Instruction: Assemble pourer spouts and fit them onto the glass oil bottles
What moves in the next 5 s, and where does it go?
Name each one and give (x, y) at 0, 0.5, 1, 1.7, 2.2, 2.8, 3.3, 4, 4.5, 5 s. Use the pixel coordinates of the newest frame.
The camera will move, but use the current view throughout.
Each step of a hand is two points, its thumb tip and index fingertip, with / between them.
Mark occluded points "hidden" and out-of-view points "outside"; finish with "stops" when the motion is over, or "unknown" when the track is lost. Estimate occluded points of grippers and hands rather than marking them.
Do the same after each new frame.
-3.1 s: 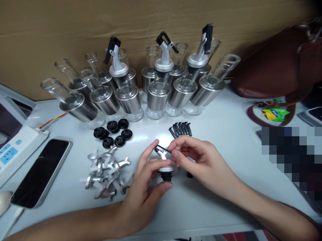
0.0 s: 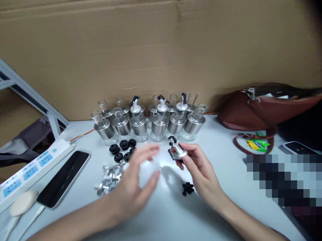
silver pourer spout with black stopper: (178, 151) (191, 147) (196, 151) (186, 171) (179, 175) (179, 175) (178, 173) (174, 167) (182, 183) (95, 101)
black spout lever: (173, 139) (189, 133) (197, 139) (197, 146) (185, 157) (183, 153) (181, 155) (171, 150) (180, 162) (81, 87)
glass oil bottle with steel sleeve: (122, 125) (121, 124) (145, 174) (171, 189) (168, 184) (168, 185) (166, 185) (176, 214) (177, 227) (115, 126)
left hand: (153, 171)/(158, 150) (118, 114)/(111, 101) (148, 149)/(121, 126) (182, 208)/(175, 177) (177, 193)/(181, 170) (177, 197)/(179, 170) (176, 192)/(177, 173) (181, 186)/(163, 174) (183, 205)/(170, 187) (112, 114)/(85, 110)
right hand: (183, 154)/(177, 149) (197, 154)/(195, 146) (199, 158)/(195, 151) (186, 183)/(190, 178) (182, 185)/(178, 180) (181, 188)/(182, 177) (182, 180)/(177, 179) (175, 177)/(174, 149) (185, 198)/(180, 156) (207, 148)/(204, 135)

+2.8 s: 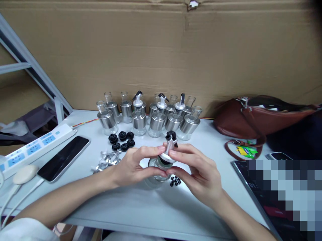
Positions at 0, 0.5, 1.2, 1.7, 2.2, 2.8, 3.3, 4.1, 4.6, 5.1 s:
silver pourer spout with black stopper: (168, 154) (167, 153) (165, 153) (170, 163) (105, 87) (122, 103) (120, 99) stops
black spout lever: (173, 136) (172, 138) (164, 138) (170, 145) (96, 73) (119, 95) (118, 92) stops
glass oil bottle with steel sleeve: (158, 170) (156, 171) (162, 196) (161, 204) (119, 113) (125, 120) stops
silver pourer spout body: hidden hidden hidden hidden hidden hidden hidden (116, 149) (156, 151) (161, 168)
left hand: (164, 177)/(168, 149) (164, 172)/(167, 154) (168, 168)/(155, 158) (168, 183)/(160, 166) (118, 100)/(97, 93) (125, 110)/(116, 107) (122, 112)/(114, 98) (115, 154)/(115, 152) (150, 161)/(149, 165) (158, 182)/(168, 167)
right hand: (169, 169)/(169, 153) (171, 162)/(165, 155) (165, 162)/(167, 138) (171, 176)/(171, 142) (196, 140)/(195, 130) (188, 142)/(185, 134) (185, 143)/(183, 137) (177, 145)/(173, 146) (164, 152)/(162, 152) (165, 158)/(161, 160)

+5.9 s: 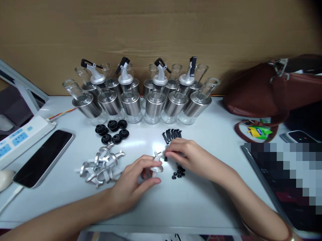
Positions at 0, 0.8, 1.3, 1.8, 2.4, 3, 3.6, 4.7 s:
silver pourer spout body: (157, 165) (156, 163) (157, 166) (157, 170) (158, 174) (158, 177) (156, 163) (165, 148)
small black spout cap: (166, 159) (166, 147) (165, 153) (164, 157) (167, 161) (168, 163) (172, 156) hidden
left hand: (158, 180)/(161, 168) (155, 176)/(160, 164) (155, 180)/(161, 166) (157, 185)/(165, 171) (159, 192)/(167, 175) (159, 194)/(168, 178) (145, 180)/(149, 152) (114, 130)/(116, 120)
right hand: (167, 153)/(165, 158) (170, 148)/(164, 151) (169, 153)/(164, 156) (164, 156)/(162, 156) (166, 160)/(148, 160) (167, 161)/(157, 166) (172, 154)/(159, 153) (169, 142)/(175, 148)

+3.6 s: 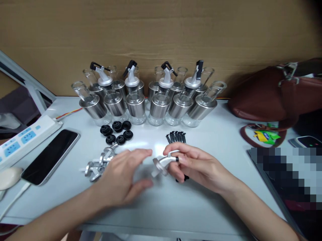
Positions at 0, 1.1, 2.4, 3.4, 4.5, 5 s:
silver pourer spout body: (161, 165) (170, 150) (170, 165) (173, 162) (168, 168) (166, 171)
small black spout cap: (177, 159) hidden (183, 173) hidden (182, 172) (179, 176)
black ribbed rubber stopper: (117, 127) (122, 127) (163, 165) (163, 162) (158, 168) (157, 171)
black ribbed rubber stopper: (117, 125) (119, 127) (149, 163) (117, 131) stops
left hand: (150, 182)/(155, 153) (119, 131)/(122, 121) (145, 168)/(155, 158) (151, 171)/(154, 156) (151, 173)/(156, 163) (151, 175)/(154, 169)
right hand: (178, 156)/(164, 155) (175, 144)/(180, 150) (158, 177)/(157, 164) (160, 173)/(156, 159) (155, 183)/(150, 160) (159, 187)/(149, 158)

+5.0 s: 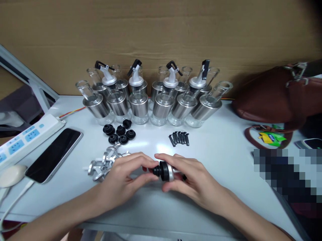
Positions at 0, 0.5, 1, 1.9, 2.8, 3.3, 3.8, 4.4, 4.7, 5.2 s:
silver pourer spout body: (171, 172) (170, 175) (165, 171) (161, 164) (159, 167) (158, 174) (157, 170) (158, 162) (155, 158) (163, 164)
small black spout cap: (184, 177) (181, 180) hidden hidden hidden hidden hidden (152, 149) (150, 144) (160, 151)
black ribbed rubber stopper: (161, 171) (162, 176) (159, 176) (160, 168) (159, 171) (158, 179) (158, 178) (158, 172) (155, 168) (161, 175)
black spout lever: (172, 140) (172, 140) (172, 140) (172, 140) (172, 140) (172, 140) (172, 140) (172, 140) (172, 140) (167, 149)
left hand: (155, 176)/(158, 169) (157, 182)/(162, 178) (163, 190)/(160, 177) (157, 175)/(158, 164) (157, 179)/(158, 160) (151, 188)/(144, 180) (152, 184)/(145, 175) (156, 176)/(162, 159) (155, 170)/(162, 158) (158, 178)/(170, 166)
right hand: (164, 188)/(153, 158) (156, 193)/(148, 167) (164, 180)/(150, 155) (163, 175)/(155, 162) (167, 179)/(155, 166) (165, 187)/(159, 179) (166, 184)/(158, 173) (162, 174)/(163, 168) (168, 162)/(157, 161) (173, 156)/(169, 160)

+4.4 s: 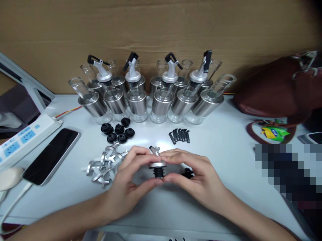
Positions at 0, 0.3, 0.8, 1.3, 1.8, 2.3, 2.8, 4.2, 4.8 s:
silver pourer spout body: (157, 161) (155, 157) (163, 163) (166, 170) (164, 168) (163, 166) (163, 166) (163, 168) (165, 171)
small black spout cap: (151, 148) (149, 143) (159, 150) (162, 156) (161, 154) (159, 152) (159, 152) (156, 153) (159, 152)
black ribbed rubber stopper: (158, 172) (155, 168) (161, 174) (164, 180) (163, 177) (162, 175) (162, 176) (162, 180) (163, 181)
black spout lever: (172, 137) (172, 137) (167, 147) (167, 150) (165, 150) (165, 150) (166, 151) (162, 154) (168, 157)
left hand: (156, 176)/(162, 159) (155, 170)/(162, 157) (158, 177)/(171, 165) (161, 182)/(173, 170) (160, 180)/(172, 170) (159, 179)/(169, 168) (160, 179)/(170, 168) (162, 186)/(168, 170) (160, 182)/(168, 172)
right hand: (162, 174)/(163, 167) (168, 161)/(157, 160) (174, 154)/(170, 158) (176, 154)/(174, 157) (176, 155)/(175, 163) (176, 157)/(176, 164) (175, 160)/(176, 166) (165, 181)/(161, 159) (172, 159)/(160, 162)

